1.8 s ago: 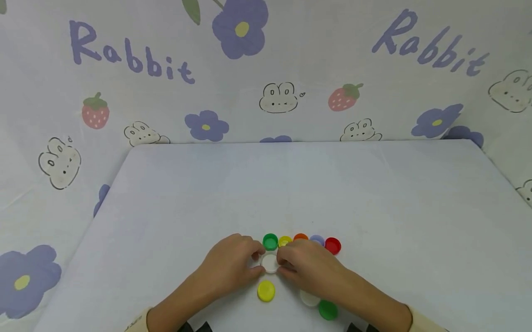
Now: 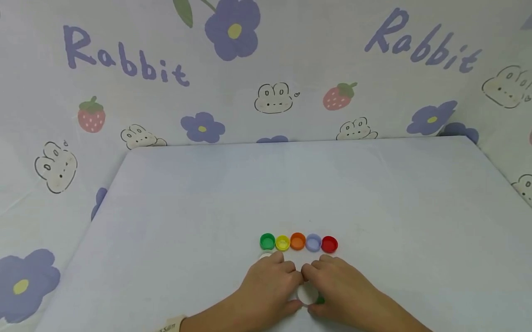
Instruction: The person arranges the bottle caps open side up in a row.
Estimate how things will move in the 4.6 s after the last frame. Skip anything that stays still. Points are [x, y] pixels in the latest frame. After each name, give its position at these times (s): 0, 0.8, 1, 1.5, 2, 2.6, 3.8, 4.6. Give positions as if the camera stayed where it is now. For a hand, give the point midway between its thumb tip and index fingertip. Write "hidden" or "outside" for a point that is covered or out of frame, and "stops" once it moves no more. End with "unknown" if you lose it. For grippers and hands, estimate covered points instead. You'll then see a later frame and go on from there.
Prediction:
white bottle cap: [308, 293] [303, 278] [302, 273] [299, 267] [302, 269] [293, 269] [289, 263] [288, 262]
left hand: [302, 282] [297, 271] [295, 268] [294, 258] [301, 259] [291, 260] [289, 261] [318, 297]
right hand: [307, 287] [302, 271] [301, 268] [301, 258] [302, 254] [299, 262] [308, 267] [329, 295]

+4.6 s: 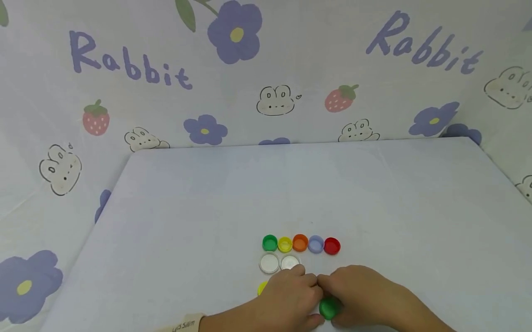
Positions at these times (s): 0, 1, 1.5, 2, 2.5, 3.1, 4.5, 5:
green bottle cap: [330, 307] [323, 310] [325, 312] [318, 286] [313, 268] [309, 265] stops
yellow bottle cap: [263, 290] [263, 290] [263, 290] hidden hidden hidden [274, 295] [278, 293]
left hand: [321, 299] [314, 286] [316, 299] [310, 279] [305, 260] [301, 259] [272, 289] [279, 287]
right hand: [332, 296] [318, 283] [324, 304] [317, 279] [313, 263] [313, 258] [280, 288] [281, 286]

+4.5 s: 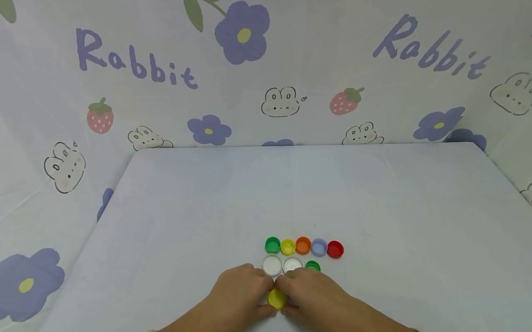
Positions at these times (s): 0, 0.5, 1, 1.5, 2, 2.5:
yellow bottle cap: [277, 298] [281, 296] [286, 294] [288, 288] [297, 291] [323, 287]
left hand: [275, 292] [282, 289] [287, 290] [286, 282] [296, 284] [314, 280]
right hand: [283, 291] [284, 289] [291, 287] [289, 279] [295, 284] [319, 282]

